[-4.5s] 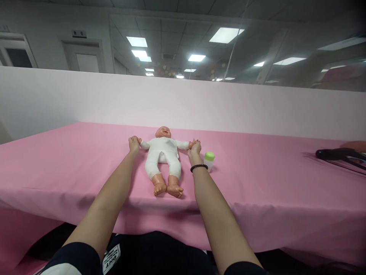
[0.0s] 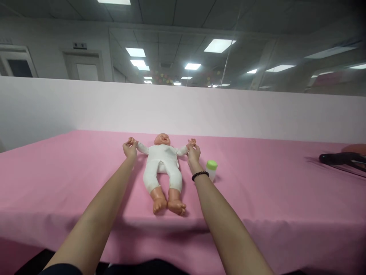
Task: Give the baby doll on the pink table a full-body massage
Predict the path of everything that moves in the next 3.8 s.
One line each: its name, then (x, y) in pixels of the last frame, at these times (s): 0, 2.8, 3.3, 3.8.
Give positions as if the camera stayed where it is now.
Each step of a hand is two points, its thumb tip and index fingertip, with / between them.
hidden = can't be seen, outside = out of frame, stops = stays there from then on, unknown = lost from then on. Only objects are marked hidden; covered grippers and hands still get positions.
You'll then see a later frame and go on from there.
baby doll in white outfit: (162, 159) (162, 152) (164, 167) (162, 156)
left hand: (136, 140)/(131, 139) (142, 149)/(144, 152) (147, 142)/(144, 144) unknown
right hand: (190, 142)/(191, 141) (187, 148)/(182, 150) unknown

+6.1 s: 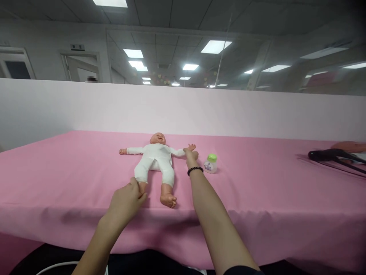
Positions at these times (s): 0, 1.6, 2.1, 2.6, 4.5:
right hand: (185, 149)/(191, 149) (185, 147)/(191, 145) (167, 150)/(166, 143) (181, 142)/(185, 141) (169, 147)/(171, 142)

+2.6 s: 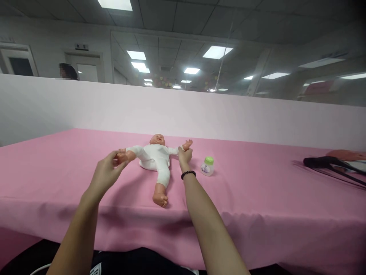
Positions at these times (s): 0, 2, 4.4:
left hand: (131, 161)/(127, 158) (147, 152)/(144, 152) unknown
right hand: (180, 144)/(183, 144) (167, 148)/(169, 144) (169, 182)/(173, 177)

